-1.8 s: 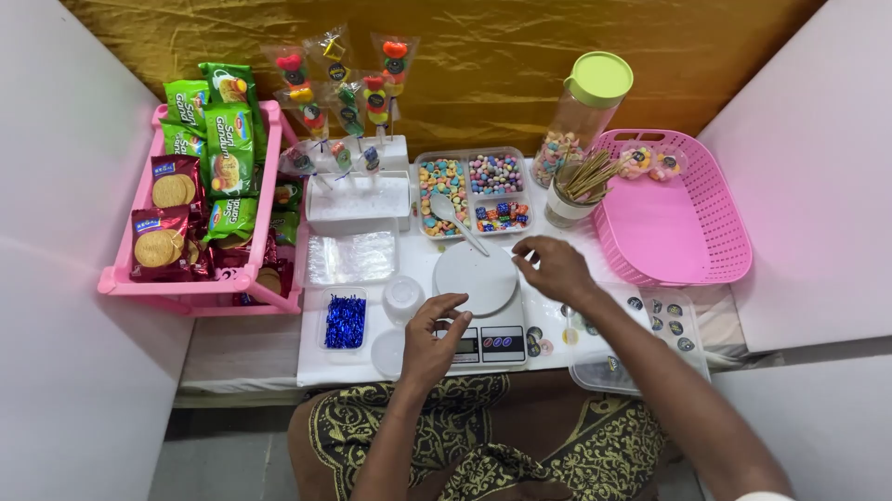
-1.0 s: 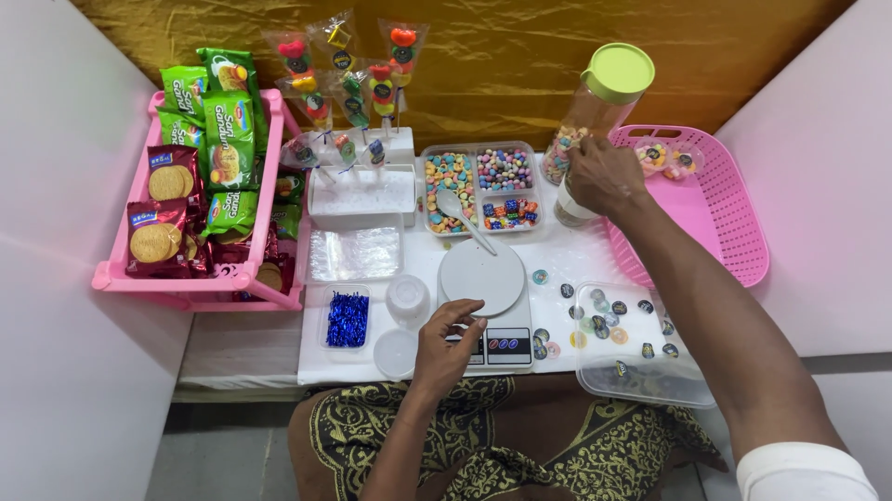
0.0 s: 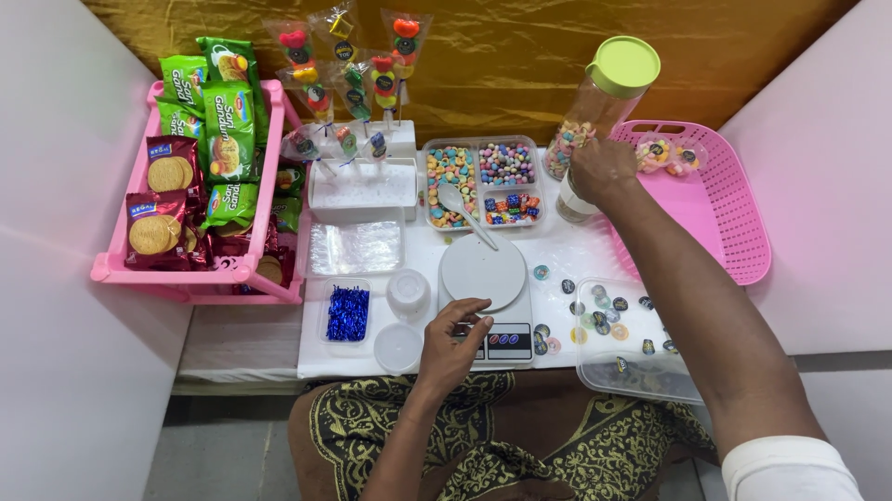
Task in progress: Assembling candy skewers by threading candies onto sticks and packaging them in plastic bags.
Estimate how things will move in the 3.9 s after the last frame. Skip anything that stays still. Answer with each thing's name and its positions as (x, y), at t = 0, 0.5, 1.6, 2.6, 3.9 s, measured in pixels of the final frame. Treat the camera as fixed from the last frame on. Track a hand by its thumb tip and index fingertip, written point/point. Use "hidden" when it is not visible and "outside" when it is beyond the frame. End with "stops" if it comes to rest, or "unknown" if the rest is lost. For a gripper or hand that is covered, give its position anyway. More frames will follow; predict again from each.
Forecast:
wooden skewer: hidden hidden (572, 151) (533, 237) (534, 230)
left hand: (492, 318)/(490, 300) (492, 320)/(491, 303) (492, 323)/(490, 307) (497, 314)/(495, 300) (512, 229)/(519, 220)
right hand: (585, 169)/(591, 172) (587, 171)/(596, 173) (605, 166)/(612, 165) (540, 244)/(530, 245) (553, 252)/(541, 256)

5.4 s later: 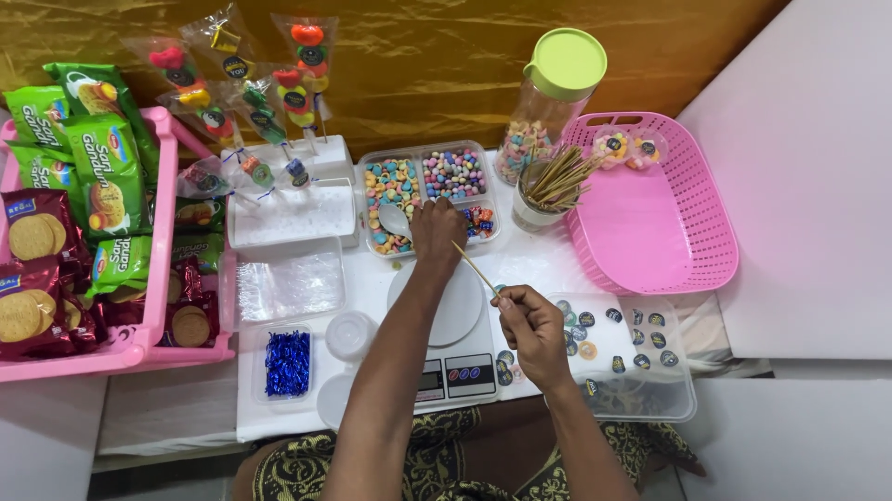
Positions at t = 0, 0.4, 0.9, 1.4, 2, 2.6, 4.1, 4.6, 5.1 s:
wooden skewer: (477, 270) (477, 270) (480, 267) (480, 267) (482, 286) (458, 302) (461, 318) stops
blue dice-shaped candy: hidden hidden hidden hidden (458, 255) (429, 269) (445, 289) (452, 294) (454, 302)
left hand: (465, 218)/(453, 215) (468, 220)/(464, 222) (468, 223)/(468, 211) (475, 218)/(472, 210) (468, 265)/(461, 251) (421, 273)/(418, 263) (447, 295)/(441, 286) (460, 305)/(448, 291) (464, 305)/(458, 300)
right hand: (505, 300)/(491, 304) (506, 300)/(492, 305) (506, 300)/(493, 302) (508, 304)/(494, 308) (504, 322)/(492, 329) (482, 337)/(467, 332) (471, 337)/(458, 336) (471, 329)/(459, 333) (468, 324)/(459, 326)

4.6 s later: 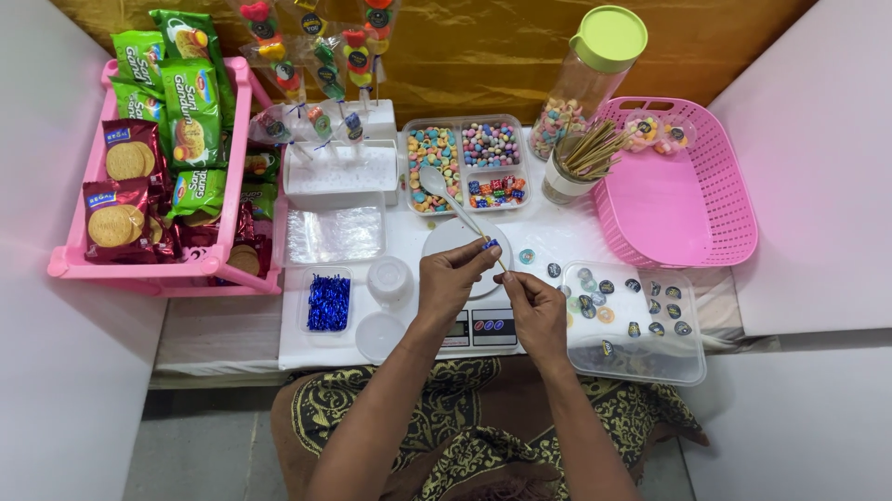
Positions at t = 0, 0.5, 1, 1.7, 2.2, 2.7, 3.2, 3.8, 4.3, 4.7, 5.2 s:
wooden skewer: (502, 266) (498, 262) (498, 261) (501, 261) (505, 265) (503, 266) (509, 260) (517, 254) stops
blue dice-shaped candy: (491, 245) (493, 251) (495, 254) (501, 258) (503, 262) (503, 264) (510, 261) (519, 256) stops
left hand: (500, 253)/(487, 243) (503, 252)/(497, 250) (507, 257)/(502, 256) (509, 262)/(502, 260) (496, 243)/(498, 252) (465, 192)/(463, 197) (473, 197)/(482, 180) (495, 184)/(501, 179) (495, 183)/(507, 177) (490, 178)/(495, 169) (506, 212)/(505, 199)
right hand: (507, 277)/(495, 281) (504, 272)/(495, 275) (506, 275)/(493, 283) (508, 270)/(497, 294) (510, 273)/(502, 295) (509, 276)/(502, 298) (516, 272)/(507, 295) (526, 265)/(515, 290) stops

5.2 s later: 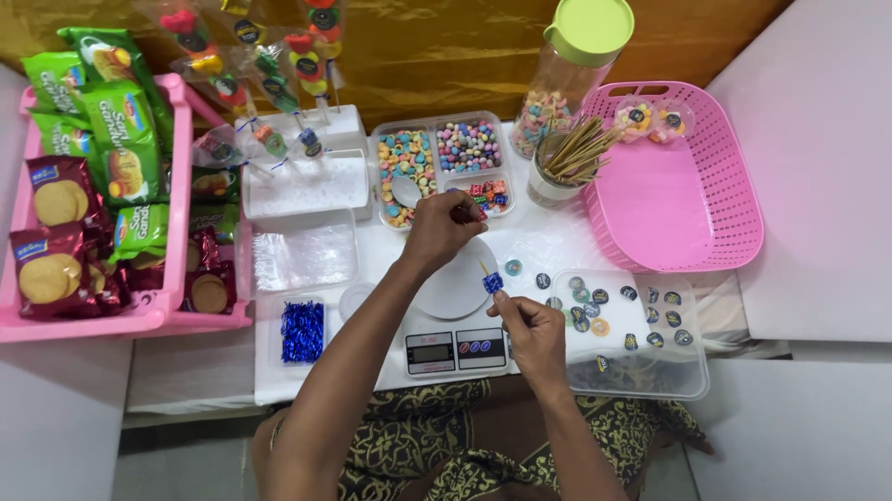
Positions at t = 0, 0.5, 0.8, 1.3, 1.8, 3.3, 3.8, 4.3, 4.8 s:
wooden skewer: (492, 283) (476, 298) (461, 308) (454, 317) (452, 318) (458, 314) (458, 318) (469, 311) (476, 307)
blue dice-shaped candy: (492, 283) (476, 298) (463, 309) (454, 317) (451, 317) (461, 319) (461, 323) (474, 319) (479, 313)
red dice-shaped candy: (478, 216) (433, 251) (426, 266) (434, 286) (436, 293) (452, 301) (454, 302) (464, 303) (470, 299)
left hand: (480, 231)/(478, 218) (443, 265)/(421, 234) (426, 273)/(424, 256) (436, 287)/(433, 279) (437, 292)/(434, 287) (456, 309)/(448, 301) (461, 308)/(453, 301) (477, 322)/(465, 301) (438, 212)/(444, 195)
right hand: (498, 295)/(488, 319) (484, 312)/(474, 335) (470, 323)/(462, 346) (462, 330)/(456, 351) (461, 329)/(457, 355) (466, 331)/(453, 347) (470, 331)/(458, 358) (481, 330)/(467, 348) (487, 326)/(475, 342)

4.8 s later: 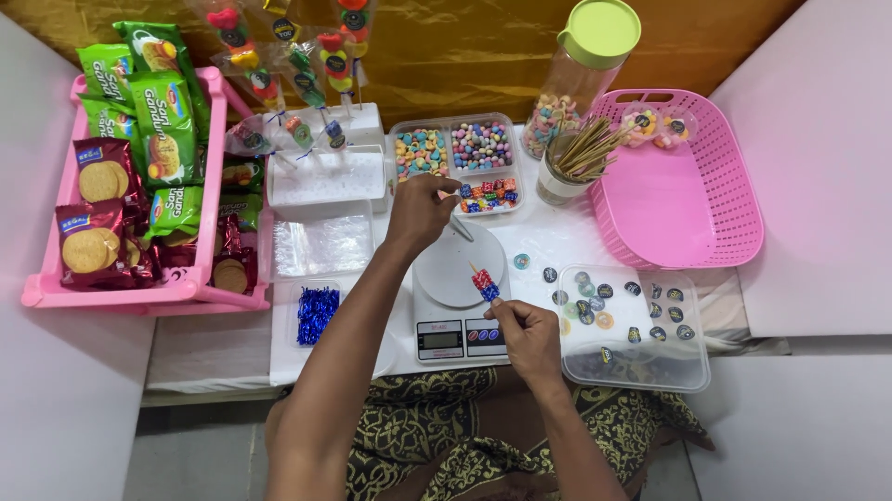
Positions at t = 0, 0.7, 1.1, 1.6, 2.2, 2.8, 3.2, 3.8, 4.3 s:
wooden skewer: (486, 287) (502, 275) (501, 276) (498, 278) (497, 276) (497, 277) (498, 281) (476, 304) (470, 306)
blue dice-shaped candy: (489, 292) (505, 281) (504, 282) (501, 283) (500, 281) (500, 282) (501, 288) (479, 310) (474, 311)
red dice-shaped candy: (481, 280) (498, 268) (497, 270) (493, 271) (492, 270) (493, 271) (495, 275) (473, 297) (466, 299)
blue dice-shaped candy: (466, 191) hidden hidden hidden hidden hidden (484, 222) (457, 269) (449, 271)
left hand: (453, 201)/(459, 185) (466, 183)/(465, 183) (466, 181)/(468, 179) (473, 184)/(472, 182) (470, 186)/(469, 187) (481, 185)/(484, 183) (482, 229)/(485, 214) (461, 285)/(448, 255) (455, 287)/(441, 259)
right hand: (496, 304)/(485, 320) (510, 292)/(497, 309) (510, 292)/(498, 307) (508, 294)/(495, 307) (506, 292)/(493, 307) (505, 293)/(492, 307) (507, 302)/(493, 314) (484, 322)/(471, 335) (481, 325)/(468, 337)

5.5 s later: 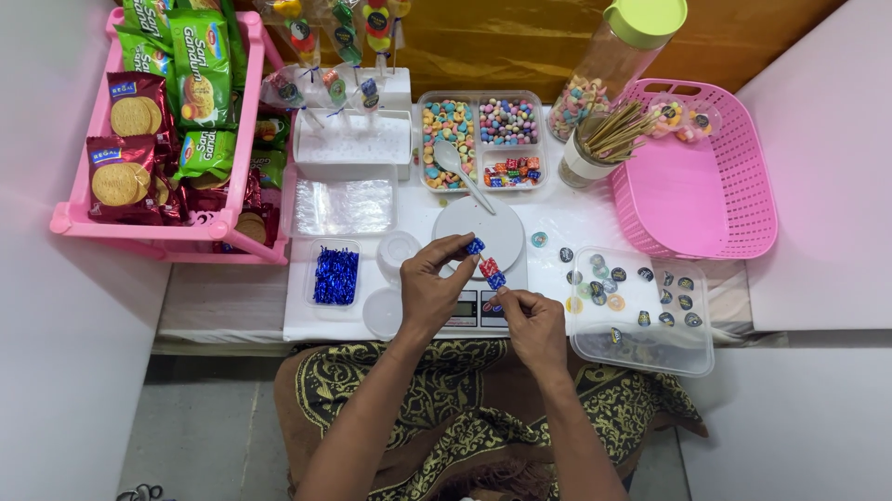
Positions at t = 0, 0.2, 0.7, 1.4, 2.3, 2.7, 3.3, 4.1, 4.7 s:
left hand: (479, 259)/(473, 234) (481, 260)/(473, 235) (474, 247)/(451, 219) (473, 250)/(476, 244) (477, 250)/(480, 237) (477, 250)/(482, 244) (480, 251)/(481, 244) (491, 255)/(481, 248) (494, 256)/(485, 251)
right hand: (501, 292)/(489, 304) (502, 292)/(489, 304) (500, 294)/(488, 303) (501, 293)/(490, 308) (500, 292)/(488, 306) (501, 292)/(491, 315) (502, 291)/(491, 312) (499, 290)/(483, 296) (504, 290)/(494, 287)

